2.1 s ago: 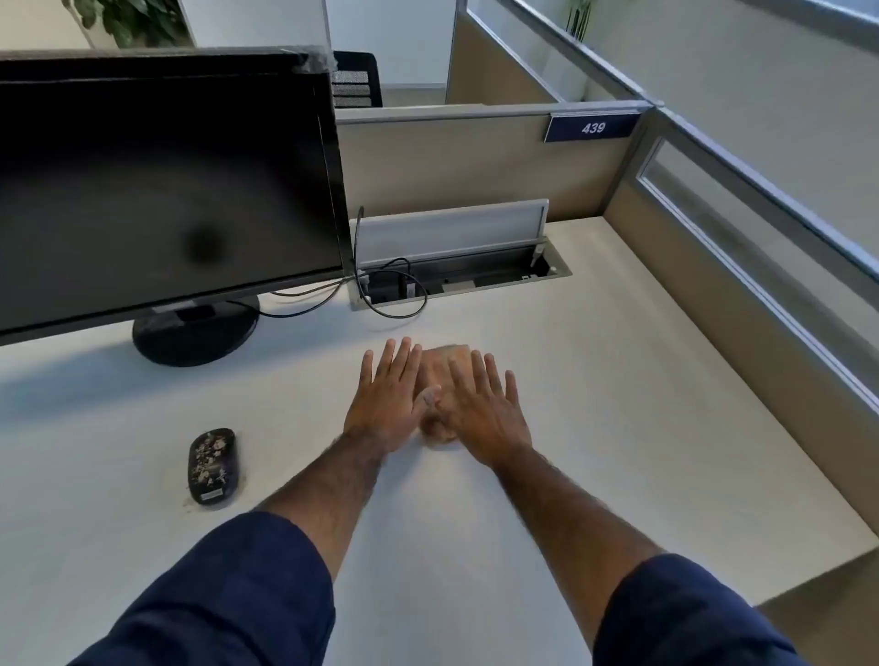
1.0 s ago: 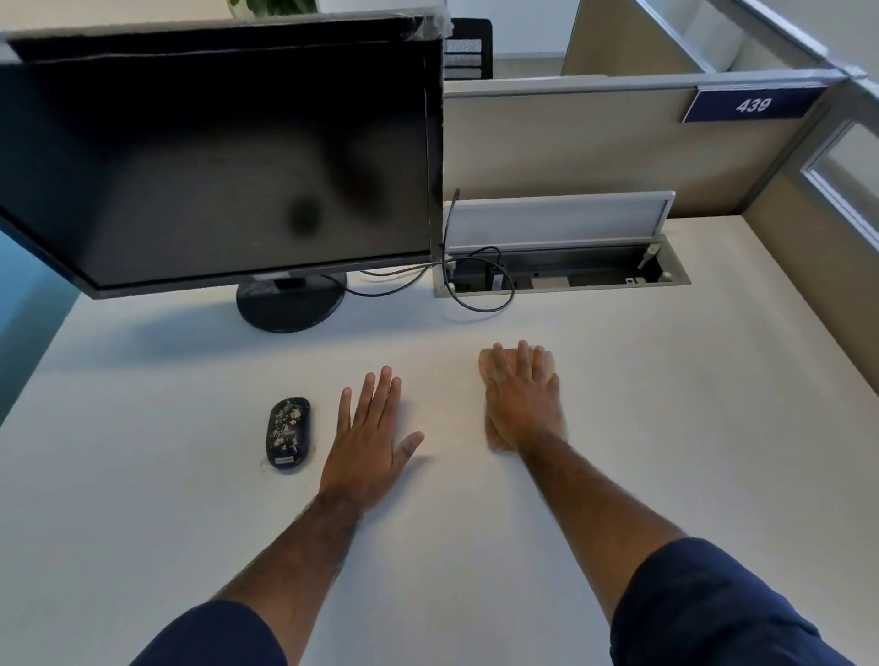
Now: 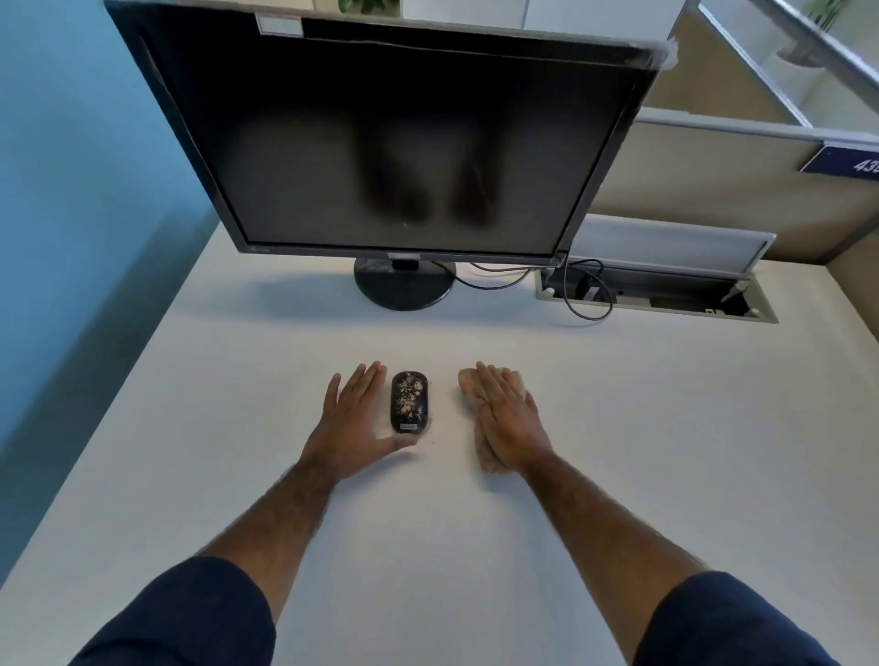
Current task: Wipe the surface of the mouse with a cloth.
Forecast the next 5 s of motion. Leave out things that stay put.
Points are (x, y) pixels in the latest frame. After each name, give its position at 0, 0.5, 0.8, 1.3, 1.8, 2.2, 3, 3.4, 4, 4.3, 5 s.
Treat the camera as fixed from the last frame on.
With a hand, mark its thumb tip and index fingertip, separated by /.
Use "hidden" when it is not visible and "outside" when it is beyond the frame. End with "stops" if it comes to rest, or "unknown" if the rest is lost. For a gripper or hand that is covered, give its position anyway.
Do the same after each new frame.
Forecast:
beige cloth: (490, 416) (473, 411) (456, 402) (456, 398) (458, 401) (465, 414) (463, 414) (467, 413) (474, 424) (468, 433) (468, 425)
right hand: (483, 394)/(481, 365) (465, 386)/(463, 360) (442, 378)/(438, 353) (430, 399)/(417, 358) (443, 403)/(416, 367) (451, 406)/(427, 381) (440, 407)/(420, 388) (450, 406)/(430, 383) (449, 433)/(431, 399) (443, 445)/(423, 417) (444, 437)/(424, 402)

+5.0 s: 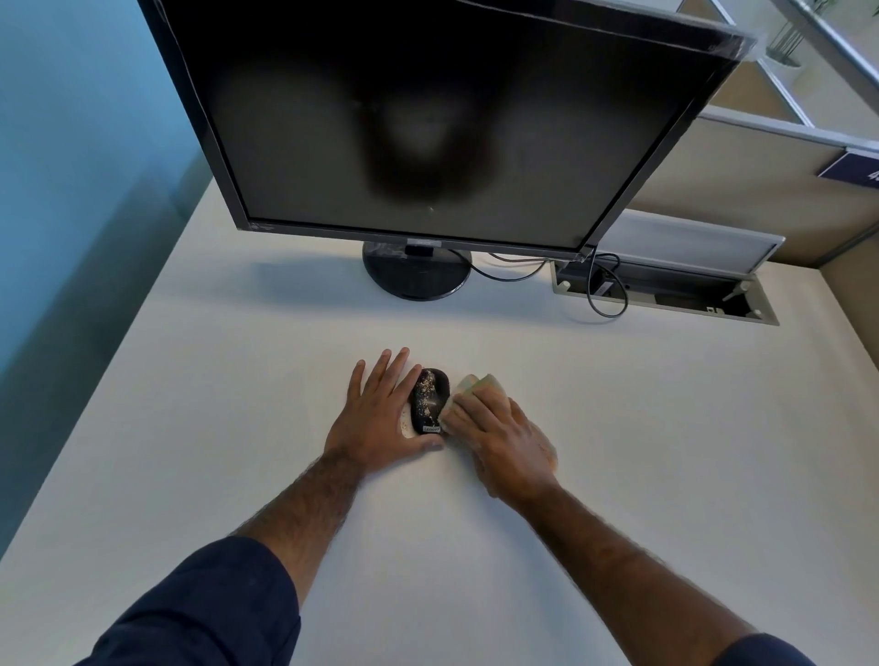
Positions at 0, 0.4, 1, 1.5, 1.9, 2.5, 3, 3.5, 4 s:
beige cloth: (497, 428) (484, 414) (494, 428) (481, 435) (487, 429) (482, 435) (488, 451) (479, 435) (479, 451)
left hand: (443, 436)/(413, 363) (443, 433)/(416, 363) (444, 435)/(415, 364) (439, 434)/(416, 364) (443, 432)/(416, 364) (442, 434)/(415, 365) (445, 437)/(415, 364) (418, 385)/(383, 340) (422, 389)/(378, 335)
right hand: (470, 441)/(451, 404) (447, 441)/(430, 394) (468, 453)/(449, 398) (445, 447)/(436, 412) (454, 445)/(441, 405) (450, 467)/(442, 403) (464, 476)/(449, 421) (450, 462)/(439, 405) (453, 482)/(439, 442)

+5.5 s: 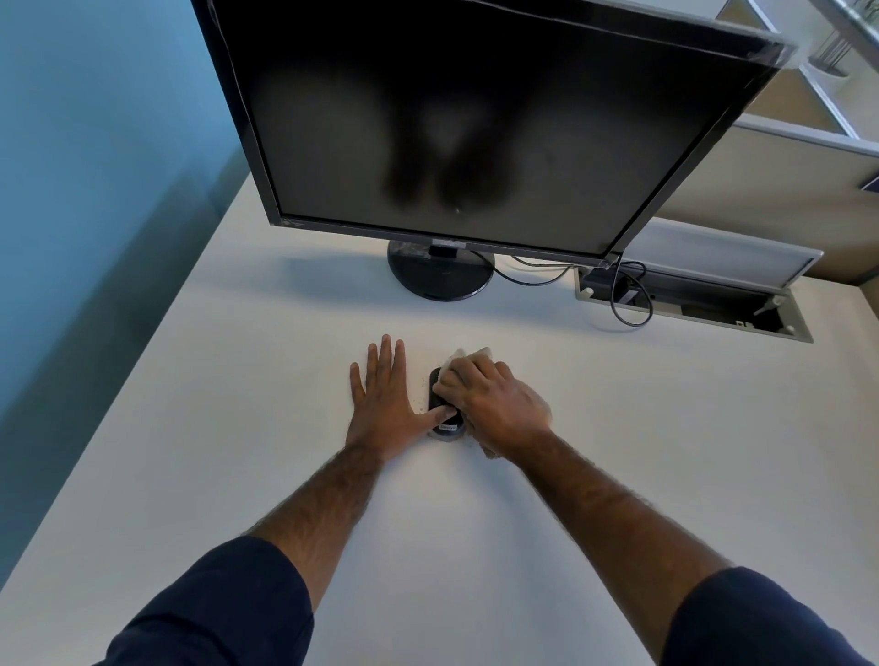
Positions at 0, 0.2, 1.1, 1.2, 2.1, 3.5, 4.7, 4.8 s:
beige cloth: (492, 400) (489, 383) (483, 398) (486, 394) (485, 383) (490, 381) (506, 438) (506, 438)
right hand: (470, 442)/(441, 391) (472, 423)/(439, 374) (448, 413)/(434, 396) (449, 411)/(433, 396) (450, 383)/(432, 370) (462, 393)/(449, 366) (477, 443)/(466, 403) (482, 435)/(475, 393)

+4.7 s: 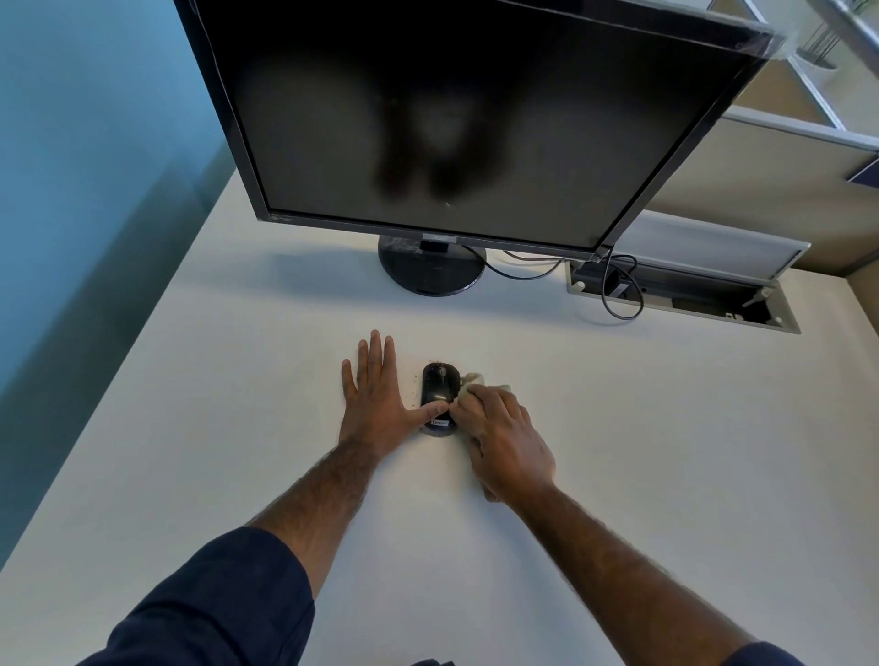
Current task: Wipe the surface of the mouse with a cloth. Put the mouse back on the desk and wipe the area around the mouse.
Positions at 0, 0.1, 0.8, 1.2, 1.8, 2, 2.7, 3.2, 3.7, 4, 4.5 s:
black computer mouse: (439, 397) (440, 396) (440, 396) (440, 398) (440, 397) (439, 397) (434, 396) (437, 379) (440, 396) (440, 398) (415, 375)
beige cloth: (499, 433) (499, 432) (504, 444) (492, 408) (495, 414) (501, 428) (486, 421) (479, 431) (537, 424) (527, 410) (497, 381)
left hand: (445, 402)/(385, 337) (444, 401)/(385, 337) (443, 402)/(386, 337) (444, 402)/(386, 338) (443, 402)/(388, 338) (444, 401)/(387, 338) (438, 374)/(375, 321) (439, 375)/(381, 316) (456, 412)/(428, 346) (454, 448)/(441, 357) (430, 416)/(408, 330)
right hand: (470, 438)/(458, 398) (475, 430)/(466, 389) (472, 467)/(450, 439) (472, 416)/(460, 376) (467, 404)/(455, 382) (472, 433)/(456, 398) (457, 462)/(446, 393) (446, 454)/(438, 415) (538, 408)/(542, 362) (504, 401)/(536, 358) (493, 365)/(502, 331)

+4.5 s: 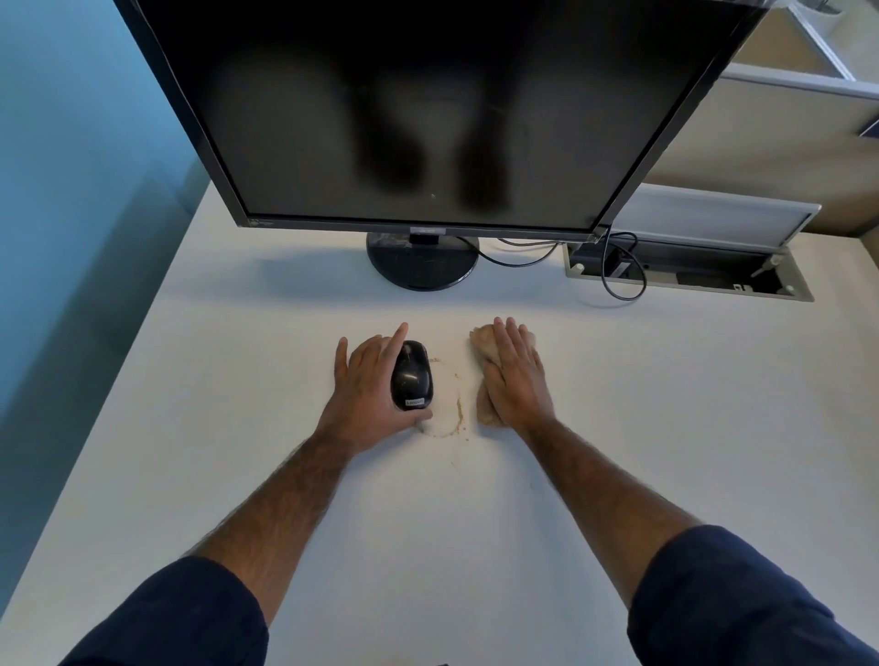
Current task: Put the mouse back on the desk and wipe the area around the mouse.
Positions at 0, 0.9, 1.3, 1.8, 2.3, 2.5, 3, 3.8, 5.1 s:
black computer mouse: (412, 375) (377, 351) (399, 350) (411, 370) (411, 383) (411, 385) (396, 383) stops
beige cloth: (497, 375) (444, 442) (520, 430) (484, 469) (547, 404) (590, 403) (650, 444) (789, 359) (802, 346)
left hand: (430, 417)/(401, 329) (403, 390)/(357, 307) (422, 393)/(384, 310) (430, 412)/(399, 327) (430, 423)/(402, 340) (434, 430)/(403, 343) (500, 400)/(475, 346) (758, 386)/(741, 336) (724, 376)/(704, 326)
right hand: (492, 359)/(499, 322) (405, 459)/(386, 426) (508, 430)/(485, 396) (459, 499)/(438, 454) (543, 409)/(528, 370) (593, 408)/(580, 366) (650, 451)/(631, 401) (775, 355)/(777, 321) (756, 342)/(774, 307)

